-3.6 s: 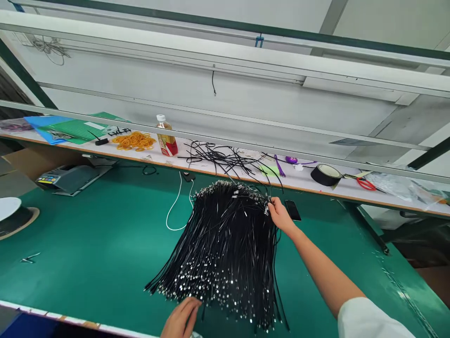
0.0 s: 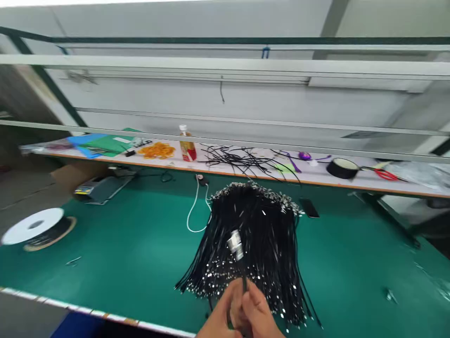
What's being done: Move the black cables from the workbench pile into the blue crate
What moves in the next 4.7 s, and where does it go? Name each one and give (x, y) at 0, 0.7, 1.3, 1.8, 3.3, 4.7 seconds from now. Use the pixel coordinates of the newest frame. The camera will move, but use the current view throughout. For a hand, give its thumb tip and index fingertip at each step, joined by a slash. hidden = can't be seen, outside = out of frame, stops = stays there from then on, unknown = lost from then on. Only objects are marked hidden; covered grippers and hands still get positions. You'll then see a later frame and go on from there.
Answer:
small bunch of black cables: (243, 277) (303, 313) (278, 259) (337, 280) (291, 233) (274, 238)
left hand: outside/(247, 283) outside (259, 291)/(258, 287) (257, 205)/(262, 194) (260, 249)/(256, 249) (262, 232)/(265, 226)
right hand: (246, 295)/(236, 308) (361, 265)/(362, 270) (296, 214)/(298, 214) (339, 262)/(327, 266) (296, 222)/(288, 217) (255, 244)/(256, 246)

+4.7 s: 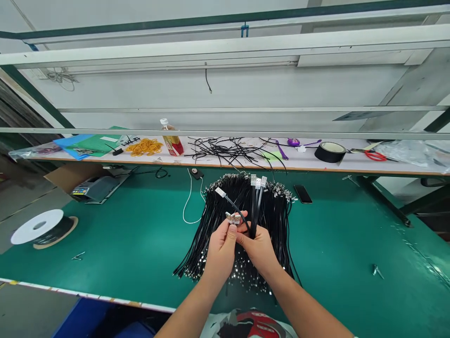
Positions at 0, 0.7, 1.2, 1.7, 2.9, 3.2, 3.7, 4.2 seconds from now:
small bunch of black cables: (250, 225) (214, 287) (209, 299) (286, 277) (272, 253) (229, 254) (182, 279) (239, 265)
left hand: (236, 221)/(243, 214) (172, 249)/(177, 259) (172, 258)/(179, 268) (232, 222)/(232, 230) (260, 218)/(259, 223) (225, 231)/(226, 232) (189, 265)/(187, 277) unknown
right hand: (230, 233)/(234, 234) (239, 230)/(242, 238) (244, 227)/(243, 228) (291, 248)/(287, 257) (275, 245)/(263, 251) (233, 260)/(226, 258) (184, 313)/(189, 317) (229, 273)/(233, 292)

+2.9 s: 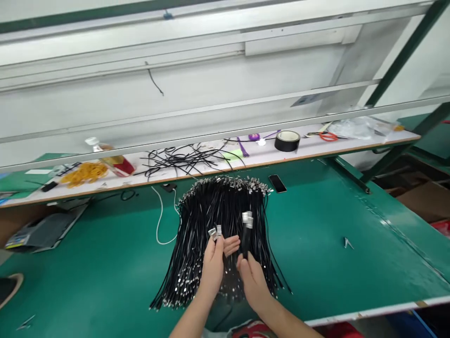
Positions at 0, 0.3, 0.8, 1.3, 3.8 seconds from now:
small bunch of black cables: (239, 268) (192, 284) outside outside hidden
left hand: (222, 233)/(226, 236) (178, 263)/(188, 258) outside unknown
right hand: (241, 259)/(233, 265) (198, 289)/(193, 286) outside outside unknown

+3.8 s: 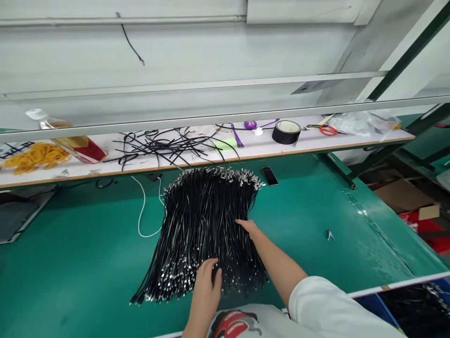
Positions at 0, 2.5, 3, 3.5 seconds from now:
thick bundle of black cables: hidden (308, 246) outside hidden
left hand: (218, 268)/(218, 260) (323, 251)/(318, 241) outside unknown

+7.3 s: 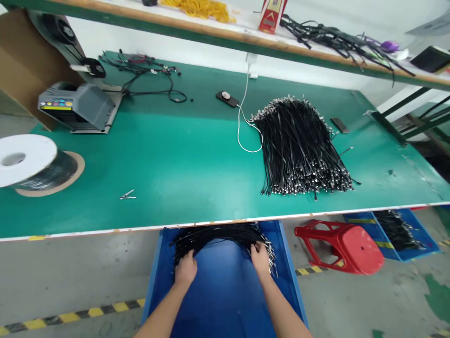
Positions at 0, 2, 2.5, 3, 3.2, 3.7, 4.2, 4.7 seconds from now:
single black cable: (343, 152) (343, 152) (343, 152) (343, 152) (343, 152) (343, 152) (352, 142) (363, 156)
large blue plastic crate: (222, 282) (220, 285) (203, 243) stops
left hand: (195, 261)/(196, 252) outside/(252, 333) unknown

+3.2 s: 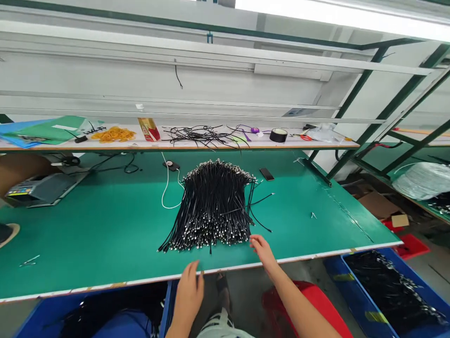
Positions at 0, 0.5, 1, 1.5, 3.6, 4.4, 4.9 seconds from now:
single black cable: (250, 206) (250, 206) (251, 197) (267, 208) (252, 161) stops
left hand: (198, 272)/(199, 261) (228, 217)/(231, 222) (241, 241)/(244, 245) (241, 253)/(245, 259) (241, 209)/(241, 203) (241, 218)/(244, 213) (245, 225)/(241, 212)
right hand: (250, 239)/(250, 238) (235, 211)/(236, 213) (233, 215)/(237, 216) (264, 217)/(265, 217) (237, 206)/(238, 208) (236, 209)/(236, 213) (239, 209)/(240, 210)

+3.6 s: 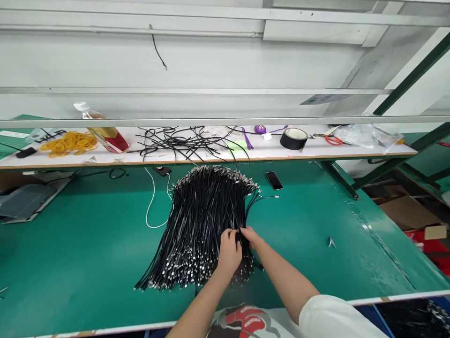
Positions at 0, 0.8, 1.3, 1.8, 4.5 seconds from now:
bundle of black cables: (241, 230) (243, 232) (245, 229) (258, 227) (263, 230)
left hand: (238, 241)/(239, 230) (237, 254)/(242, 246) (242, 263)/(238, 241) (233, 263)/(237, 242) (284, 263)/(263, 240)
right hand: (235, 228)/(236, 230) (234, 231)/(234, 235) (237, 233)/(238, 234) (256, 232)/(256, 231) (260, 231)/(255, 230)

